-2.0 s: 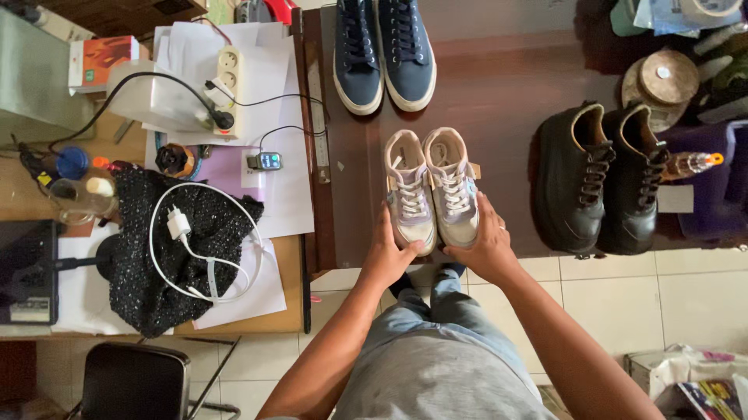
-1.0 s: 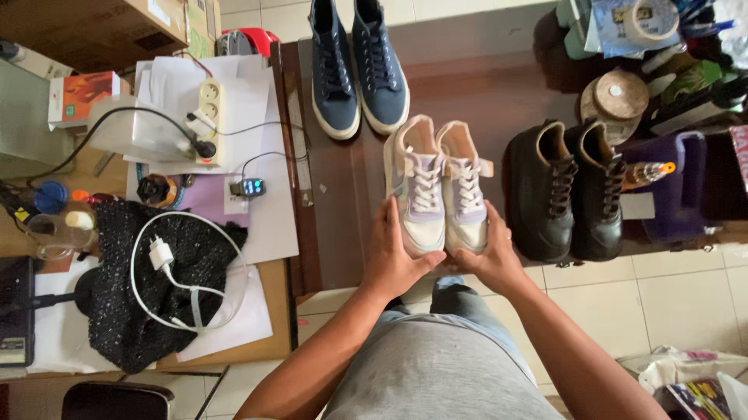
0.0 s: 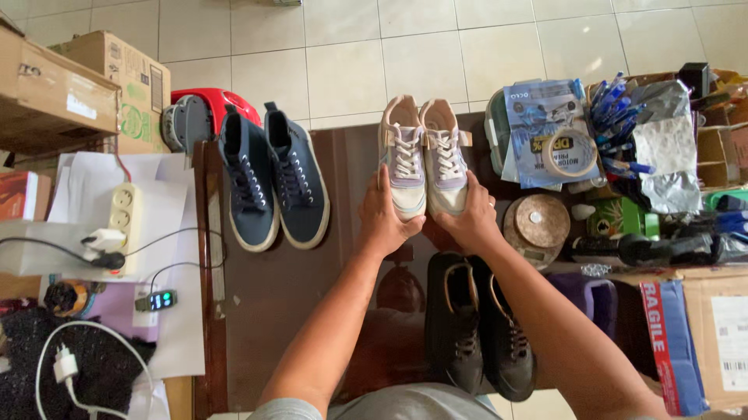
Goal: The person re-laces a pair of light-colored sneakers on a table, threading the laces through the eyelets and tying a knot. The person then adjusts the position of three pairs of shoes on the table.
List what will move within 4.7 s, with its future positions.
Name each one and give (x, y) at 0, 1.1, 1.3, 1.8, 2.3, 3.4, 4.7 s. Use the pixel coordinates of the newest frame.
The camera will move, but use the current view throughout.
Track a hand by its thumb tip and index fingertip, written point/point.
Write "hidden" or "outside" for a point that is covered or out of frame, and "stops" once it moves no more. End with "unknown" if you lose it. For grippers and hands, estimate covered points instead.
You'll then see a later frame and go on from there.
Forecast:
pair of black leather shoes: (479, 325) (479, 325) (479, 325) (479, 325) (478, 328) (373, 320) (366, 306)
pair of navy high-top sneakers: (273, 181) (273, 181) (273, 181) (273, 181) (273, 181) (273, 181) (297, 174)
left hand: (425, 217)/(382, 166) (411, 321)/(382, 273) (426, 361)/(401, 305) (440, 408)/(422, 347) (431, 363)/(420, 347) (325, 362)/(324, 336) (283, 194)/(248, 173)
right hand: (438, 216)/(472, 171) (504, 257)/(517, 226) (501, 312)/(532, 281) (495, 386)/(550, 360) (537, 376)/(525, 352) (428, 365)/(414, 346) (415, 197)/(445, 160)

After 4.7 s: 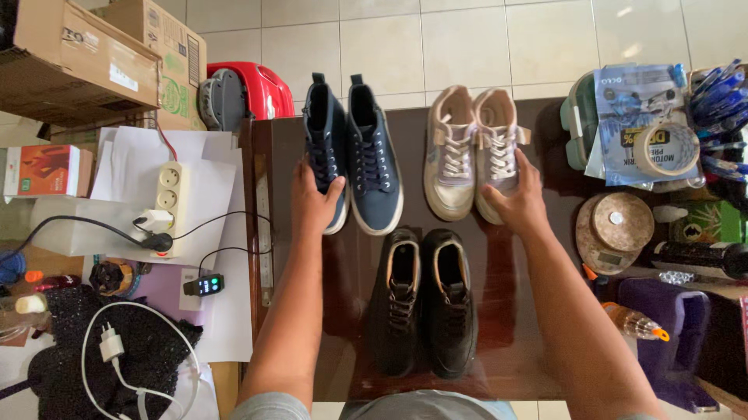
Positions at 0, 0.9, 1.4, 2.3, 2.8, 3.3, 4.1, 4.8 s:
pair of black leather shoes: (424, 303) (429, 306) (433, 312) (443, 371) stops
pair of navy high-top sneakers: (353, 160) (373, 150) stops
left hand: (341, 180)/(305, 156) (410, 356)/(374, 315) (418, 362)/(378, 324) outside/(371, 350) outside/(354, 355) outside/(356, 354) outside/(356, 354) outside/(356, 352)
right hand: (484, 190)/(520, 152) (448, 350)/(481, 302) (451, 349)/(483, 302) (490, 400)/(528, 340) (509, 401)/(552, 336) (508, 409)/(549, 336) (506, 407)/(548, 334) (506, 403)/(546, 333)

